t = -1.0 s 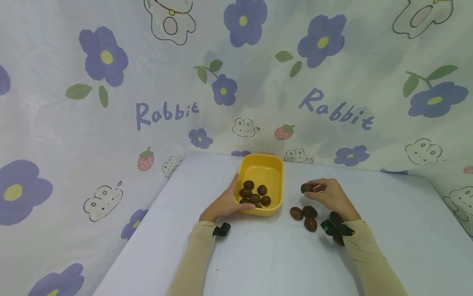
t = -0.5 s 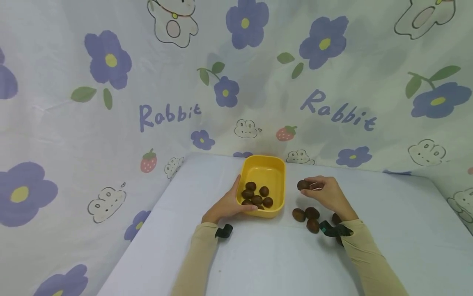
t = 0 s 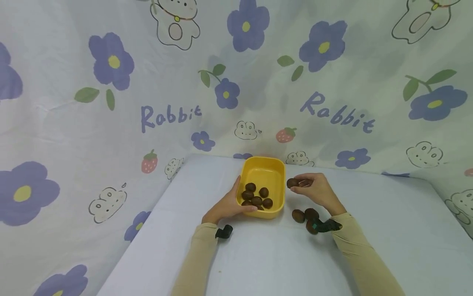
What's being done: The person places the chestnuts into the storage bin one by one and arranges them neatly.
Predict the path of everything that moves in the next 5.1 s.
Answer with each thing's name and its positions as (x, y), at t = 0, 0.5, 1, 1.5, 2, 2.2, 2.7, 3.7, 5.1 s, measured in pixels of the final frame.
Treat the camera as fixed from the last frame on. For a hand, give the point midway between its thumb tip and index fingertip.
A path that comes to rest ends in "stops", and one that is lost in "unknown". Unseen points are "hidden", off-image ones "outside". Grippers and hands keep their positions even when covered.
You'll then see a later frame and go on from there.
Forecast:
brown chestnut: (292, 183) (282, 185) (275, 189) (274, 192) (271, 193) stops
right hand: (285, 185) (275, 188) (268, 191) (266, 196) (264, 197) (263, 197) (263, 198) (298, 187) (308, 215)

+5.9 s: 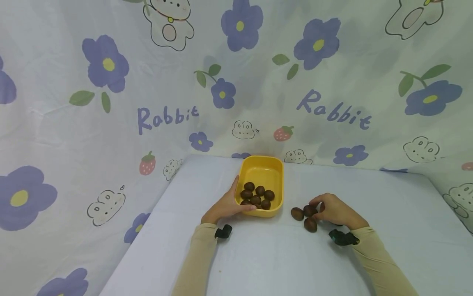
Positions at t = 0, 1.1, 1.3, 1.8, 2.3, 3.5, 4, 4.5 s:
brown chestnut: (310, 210) (308, 196) (307, 190) (297, 182) (288, 177) (270, 181) (270, 184) (269, 186)
right hand: (304, 215) (302, 200) (301, 194) (291, 184) (282, 179) (264, 183) (264, 187) (263, 188)

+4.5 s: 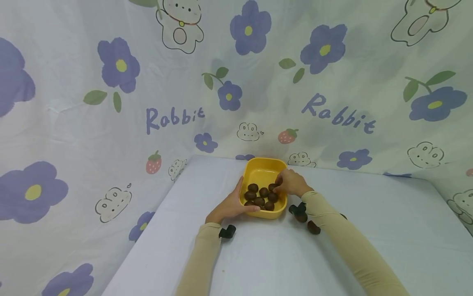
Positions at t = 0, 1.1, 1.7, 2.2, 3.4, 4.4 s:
brown chestnut: (344, 217) (344, 217) (344, 217) (344, 217) (338, 220) (313, 196)
right hand: (267, 189) (281, 176) (331, 190) (344, 211) (333, 224) (308, 201)

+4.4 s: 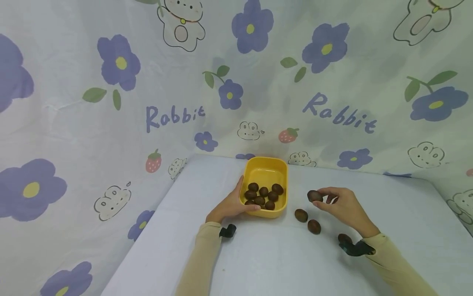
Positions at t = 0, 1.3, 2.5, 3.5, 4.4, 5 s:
brown chestnut: (315, 196) (282, 193) (275, 199) (272, 200) stops
right hand: (309, 200) (271, 199) (270, 206) (265, 201) (273, 187) (299, 192)

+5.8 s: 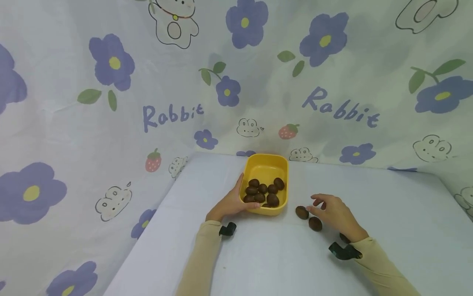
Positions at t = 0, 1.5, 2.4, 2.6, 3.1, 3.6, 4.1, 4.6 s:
brown chestnut: (302, 212) (302, 211) (302, 204) (302, 197) (293, 180) (282, 168) (269, 164) (262, 166)
right hand: (303, 205) (295, 215) (295, 208) (296, 200) (288, 182) (276, 170) (262, 166) (254, 167)

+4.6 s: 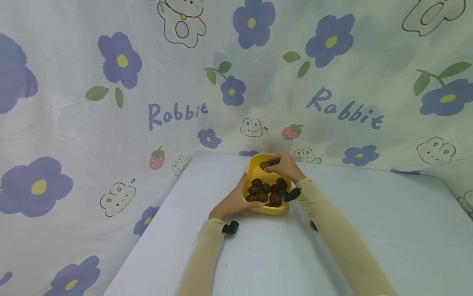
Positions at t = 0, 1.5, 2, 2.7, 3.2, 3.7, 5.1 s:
brown chestnut: (265, 165) (264, 177) stops
right hand: (258, 167) (260, 182) (258, 177) (290, 171) (309, 194) (311, 208) (310, 227)

